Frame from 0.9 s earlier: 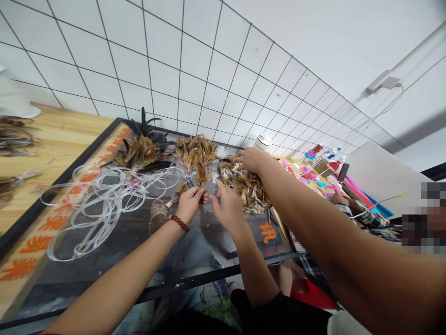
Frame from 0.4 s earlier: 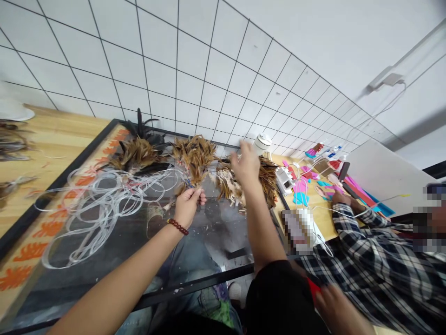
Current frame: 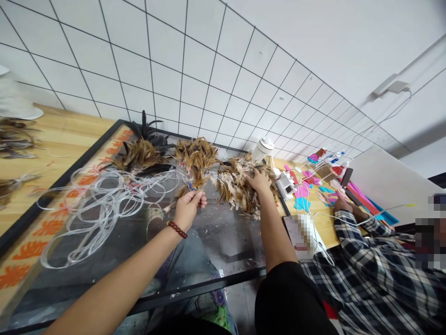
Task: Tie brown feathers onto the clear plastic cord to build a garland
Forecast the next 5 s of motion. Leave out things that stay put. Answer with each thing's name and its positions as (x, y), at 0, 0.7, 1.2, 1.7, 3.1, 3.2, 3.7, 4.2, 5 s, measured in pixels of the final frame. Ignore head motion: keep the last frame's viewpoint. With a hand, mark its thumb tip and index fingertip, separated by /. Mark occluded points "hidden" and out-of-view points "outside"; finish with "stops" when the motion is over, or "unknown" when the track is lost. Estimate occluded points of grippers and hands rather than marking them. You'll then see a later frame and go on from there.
small bunch of brown feathers: (197, 179) (198, 178) (198, 178) (197, 178) (207, 188) (209, 189) (214, 195) (215, 194) (217, 192)
left hand: (204, 192)/(204, 195) (206, 192)/(205, 195) (205, 192)/(204, 195) (205, 192)/(204, 195) (213, 197)/(209, 202) (215, 199)/(211, 204) (218, 205)/(212, 211) (218, 205)/(213, 211) (218, 204)/(216, 209)
right hand: (245, 175)/(254, 170) (249, 179)/(255, 171) (226, 190)/(227, 191) (230, 193)/(226, 192) (221, 205)/(216, 204) (220, 206)/(215, 204) (218, 207)/(214, 204) (225, 201)/(219, 194) (219, 199)/(219, 205)

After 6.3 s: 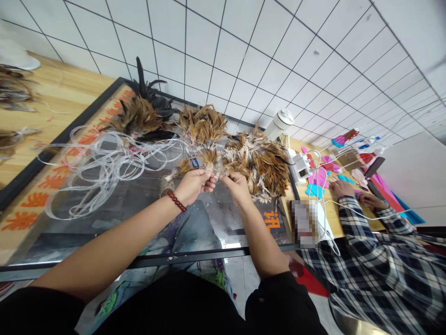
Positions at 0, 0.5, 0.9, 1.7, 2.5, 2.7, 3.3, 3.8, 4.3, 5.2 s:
small bunch of brown feathers: (212, 164) (214, 165) (213, 166) (220, 187) (208, 183) (208, 187) (207, 183) (210, 185) (218, 185) (210, 186)
left hand: (215, 174)/(215, 177) (217, 177)/(218, 182) (214, 177)/(214, 181) (221, 176)/(215, 186) (220, 172)/(214, 180) (223, 175)/(213, 185) (220, 170)/(213, 179) (225, 176)/(219, 184) (215, 168)/(220, 167) (223, 176)/(220, 183)
right hand: (220, 175)/(225, 184) (217, 177)/(216, 179) (225, 177)/(219, 171) (215, 179)/(215, 186) (231, 172)/(224, 161) (224, 180)/(214, 163) (216, 180)/(215, 162) (222, 174)/(218, 175) (228, 172)/(227, 171) (226, 174)/(221, 159)

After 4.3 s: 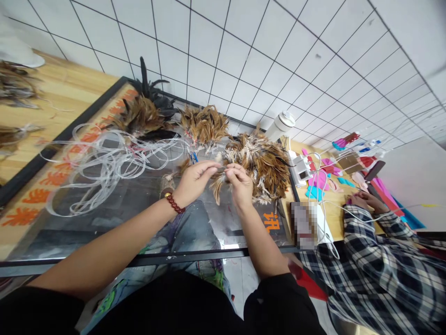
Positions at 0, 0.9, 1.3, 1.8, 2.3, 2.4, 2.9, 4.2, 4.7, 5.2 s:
small bunch of brown feathers: (218, 185) (210, 186) (211, 186) (209, 190) (154, 139) (132, 150) (117, 185) (181, 175) (191, 182) (191, 181)
clear plastic cord: (110, 163) (110, 163) (110, 163) (110, 163) (110, 163) (110, 163) (98, 163) stops
left hand: (216, 168)/(221, 167) (223, 176)/(221, 183) (224, 177)/(217, 185) (224, 180)/(222, 187) (153, 129)/(153, 132) (130, 129)/(129, 134) (109, 155)/(110, 164) (188, 161)/(189, 167) (195, 167)/(197, 169) unknown
right hand: (229, 172)/(227, 171) (227, 174)/(222, 159) (220, 177)/(217, 167) (223, 176)/(221, 179) (217, 176)/(215, 176) (212, 178)/(209, 178) (174, 157)/(173, 159) (206, 158)/(206, 162) (194, 177)/(194, 177) (201, 171)/(202, 172)

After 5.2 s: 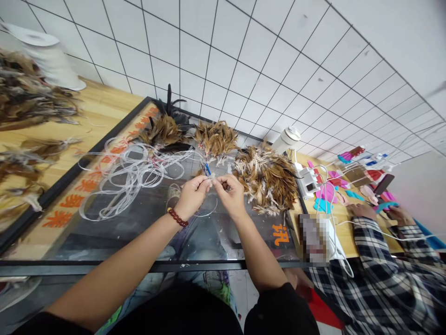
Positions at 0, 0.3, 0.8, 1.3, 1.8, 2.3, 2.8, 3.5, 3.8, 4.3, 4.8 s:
small bunch of brown feathers: (206, 190) (204, 195) (201, 195) (201, 195) (204, 195) (208, 194) (207, 195) (209, 200) (217, 200) (210, 203) (206, 197)
right hand: (215, 181)/(215, 182) (227, 177)/(225, 179) (236, 180)/(233, 176) (233, 183)/(232, 180) (234, 179)/(233, 178) (214, 181)/(213, 184) (213, 182)/(215, 177) (219, 187)/(215, 180) (222, 184)/(221, 187) (226, 182)/(216, 176) (217, 183)/(215, 179)

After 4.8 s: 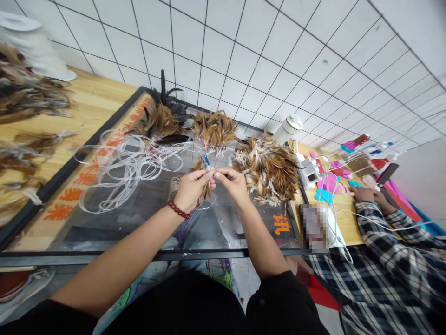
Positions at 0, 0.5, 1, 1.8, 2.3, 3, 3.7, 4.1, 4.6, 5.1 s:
small bunch of brown feathers: (206, 188) (207, 189) (208, 189) (204, 187) (212, 192) (209, 205) (189, 177) (199, 182) stops
left hand: (217, 172)/(215, 175) (218, 175)/(216, 176) (218, 175)/(216, 175) (214, 170)/(211, 173) (223, 179)/(220, 184) (227, 191)/(224, 194) (193, 154)/(195, 161) (204, 161)/(208, 163) stops
right hand: (216, 174)/(214, 171) (218, 172)/(218, 175) (218, 172)/(217, 173) (248, 174)/(247, 176) (219, 173)/(218, 173) (224, 183)/(222, 186) (214, 181)/(213, 182) (203, 169)/(201, 172) (204, 170)/(203, 172) (209, 168)/(207, 171)

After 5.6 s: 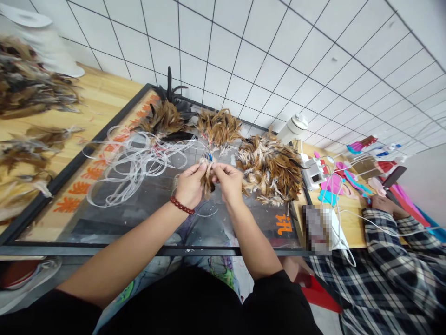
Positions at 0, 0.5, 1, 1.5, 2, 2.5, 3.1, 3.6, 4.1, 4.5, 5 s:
small bunch of brown feathers: (207, 180) (203, 179) (204, 180) (205, 184) (207, 186) (207, 186) (209, 189) (208, 185) (209, 175) stops
left hand: (212, 163)/(212, 165) (208, 160)/(207, 164) (210, 162)/(210, 165) (203, 161)/(209, 163) (210, 164)/(212, 164) (210, 165)/(210, 167) (217, 168)/(215, 173) (214, 173)/(214, 166) (212, 165)/(208, 171) (215, 169)/(212, 177) (209, 176)/(212, 178)
right hand: (213, 165)/(211, 168) (204, 170)/(202, 174) (207, 172)/(204, 171) (215, 166)/(211, 169) (216, 165)/(215, 169) (211, 168)/(210, 171) (218, 164)/(220, 160) (213, 169)/(213, 164) (222, 163)/(218, 161) (217, 167)/(215, 166) (215, 168)/(213, 166)

